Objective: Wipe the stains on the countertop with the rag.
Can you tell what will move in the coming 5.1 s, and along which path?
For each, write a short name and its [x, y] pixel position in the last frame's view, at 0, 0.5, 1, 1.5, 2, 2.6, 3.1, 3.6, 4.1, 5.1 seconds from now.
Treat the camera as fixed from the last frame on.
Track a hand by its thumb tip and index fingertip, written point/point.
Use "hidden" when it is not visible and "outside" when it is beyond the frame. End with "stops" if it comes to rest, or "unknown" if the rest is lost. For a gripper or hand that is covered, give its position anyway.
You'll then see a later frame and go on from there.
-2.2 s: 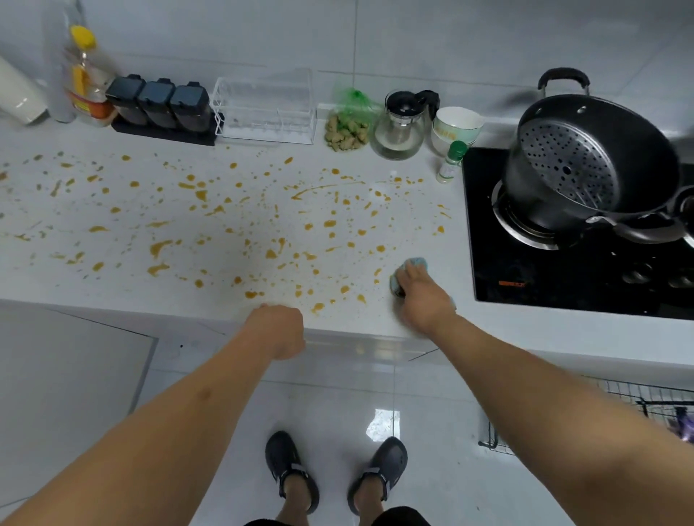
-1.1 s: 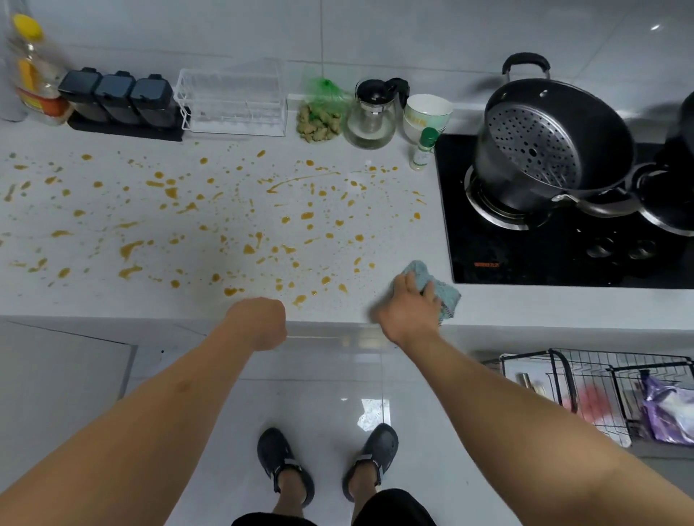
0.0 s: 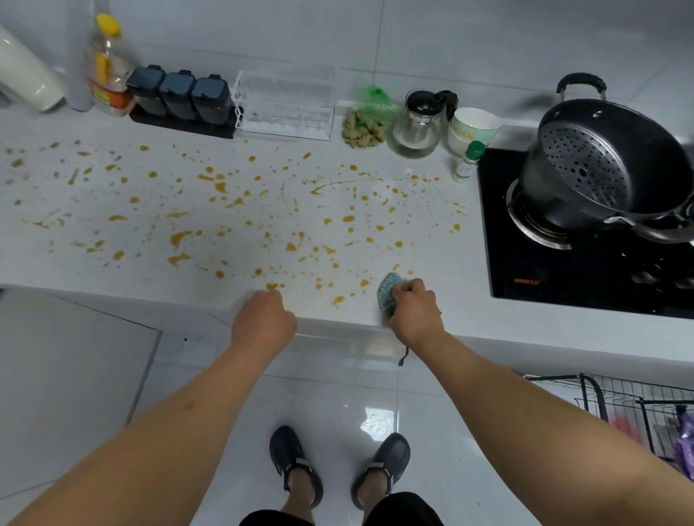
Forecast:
blue-green rag: [389, 293] [381, 289] [394, 288] [345, 294] [336, 290] [395, 291] [323, 274] [428, 274] [460, 283] [309, 278]
left hand: [284, 311]/[278, 309] [265, 306]/[238, 318] [269, 310]/[243, 320] [268, 310]/[242, 319] [268, 308]/[239, 313] [272, 310]/[242, 317] [271, 310]/[243, 312] stops
right hand: [400, 314]/[398, 291] [387, 308]/[392, 284] [398, 308]/[400, 303] [345, 310]/[342, 289] [336, 310]/[333, 290] [385, 312]/[386, 302] [320, 294]/[319, 266] [426, 292]/[422, 281] [460, 307]/[449, 293] [311, 300]/[305, 272]

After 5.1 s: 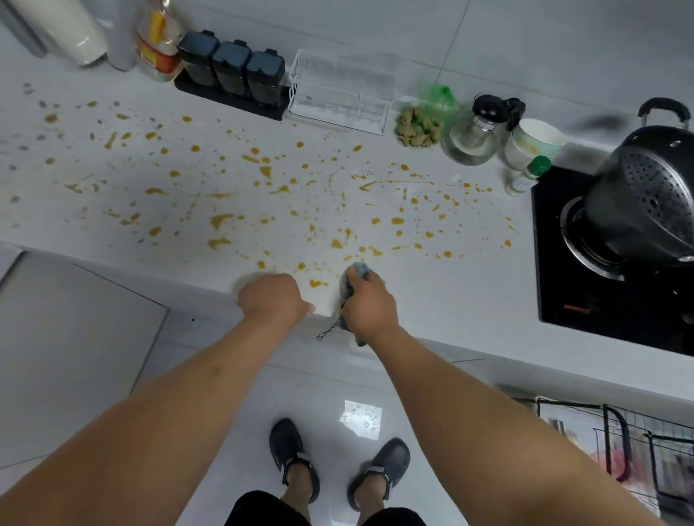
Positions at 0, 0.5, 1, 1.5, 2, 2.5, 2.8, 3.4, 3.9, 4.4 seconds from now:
blue-green rag: [354, 279] [295, 264] [433, 281] [389, 286] [365, 280] [365, 270] [279, 250] [334, 260] [305, 260] [435, 277]
left hand: [309, 306]/[282, 305] [269, 304]/[263, 306] [307, 304]/[281, 302] [310, 304]/[284, 301] [314, 306]/[282, 303] [245, 286]/[227, 297] [216, 289]/[195, 296] [263, 291]/[207, 277] [261, 292]/[214, 269] [320, 302]/[264, 260]
right hand: [354, 302]/[349, 272] [297, 280]/[295, 263] [431, 306]/[427, 289] [383, 314]/[388, 279] [360, 304]/[366, 277] [364, 289]/[365, 271] [282, 271]/[282, 246] [331, 278]/[326, 260] [301, 286]/[295, 260] [440, 304]/[448, 269]

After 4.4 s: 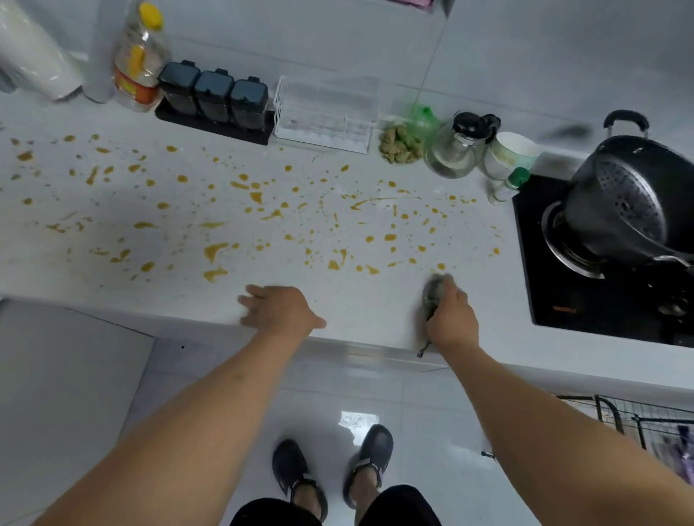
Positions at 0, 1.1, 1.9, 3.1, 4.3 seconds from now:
blue-green rag: [434, 291] [410, 272] [391, 275] [452, 251] [358, 295]
left hand: [324, 325]/[264, 288] [328, 326]/[269, 294] [326, 324]/[264, 290] [328, 326]/[270, 301] [325, 326]/[272, 295]
right hand: [441, 317]/[445, 282] [416, 293]/[416, 268] [400, 294]/[392, 270] [455, 272]/[440, 260] [360, 324]/[347, 299]

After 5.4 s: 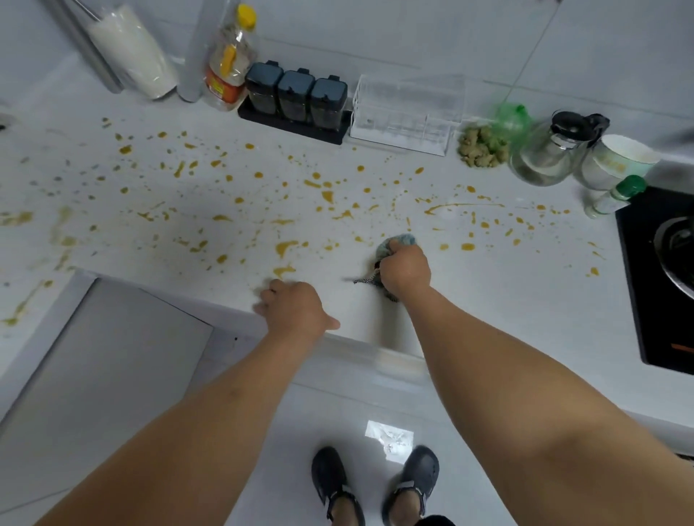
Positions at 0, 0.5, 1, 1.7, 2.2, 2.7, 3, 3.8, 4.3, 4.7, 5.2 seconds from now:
blue-green rag: [394, 248] [437, 257] [427, 274] [320, 281] [464, 273] [476, 302] [573, 302] [575, 256] [578, 227] [565, 237] [536, 247]
left hand: [338, 325]/[299, 309] [338, 323]/[287, 295] [339, 321]/[290, 299] [316, 316]/[295, 298] [338, 324]/[285, 283] [404, 293]/[405, 294] [466, 307]/[396, 259] [467, 316]/[397, 260] stops
right hand: [391, 265]/[382, 250] [434, 276]/[420, 268] [427, 301]/[421, 274] [312, 307]/[313, 293] [452, 295]/[452, 268] [471, 331]/[459, 299] [565, 326]/[560, 292] [568, 279]/[559, 256] [569, 247]/[559, 234] [564, 257]/[550, 245] [540, 270]/[525, 251]

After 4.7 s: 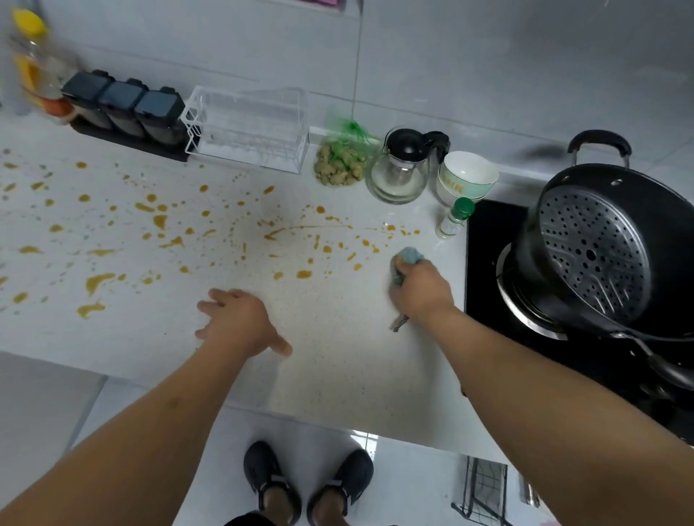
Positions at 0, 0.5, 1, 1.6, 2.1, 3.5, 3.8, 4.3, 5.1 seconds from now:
blue-green rag: [407, 261] [375, 273] [418, 225] [403, 230] [385, 255] [416, 257] [321, 282] [397, 237] [338, 208]
right hand: [403, 283]/[395, 268] [375, 298]/[367, 277] [406, 239]/[412, 223] [397, 250]/[392, 244] [382, 280]/[377, 260] [413, 277]/[404, 272] [320, 307]/[312, 296] [391, 257]/[384, 254] [339, 226]/[328, 219]

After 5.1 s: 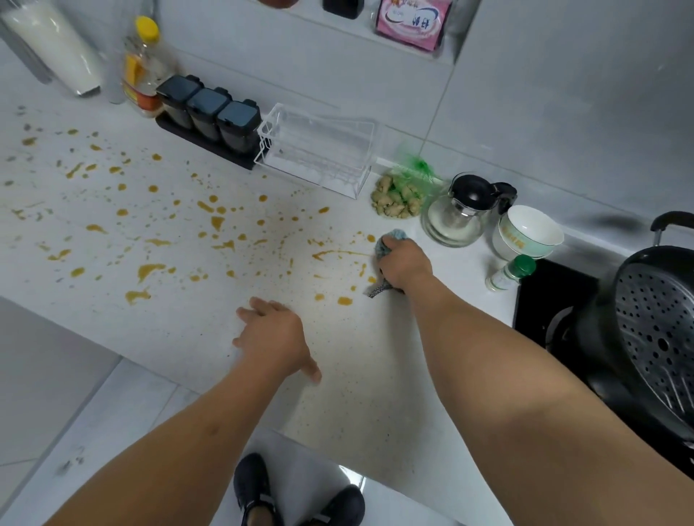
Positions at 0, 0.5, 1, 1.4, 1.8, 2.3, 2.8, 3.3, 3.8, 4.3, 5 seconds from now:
blue-green rag: [390, 241] [413, 265] [369, 291] [339, 300] [436, 294] [315, 321] [402, 316] [358, 314] [277, 318] [427, 320] [394, 259]
left hand: [323, 381]/[268, 302] [323, 380]/[268, 302] [323, 381]/[266, 302] [320, 381]/[264, 301] [322, 381]/[266, 302] [296, 346]/[265, 296] [257, 345]/[230, 318] [236, 371]/[211, 306] [236, 370]/[210, 303] [235, 372]/[213, 304] [267, 340]/[204, 301]
right hand: [388, 259]/[377, 249] [410, 287]/[401, 282] [369, 315]/[353, 304] [333, 327]/[327, 320] [432, 319]/[420, 301] [300, 360]/[296, 341] [378, 336]/[399, 307] [346, 343]/[350, 315] [251, 350]/[265, 321] [401, 324]/[416, 315] [385, 279]/[381, 263]

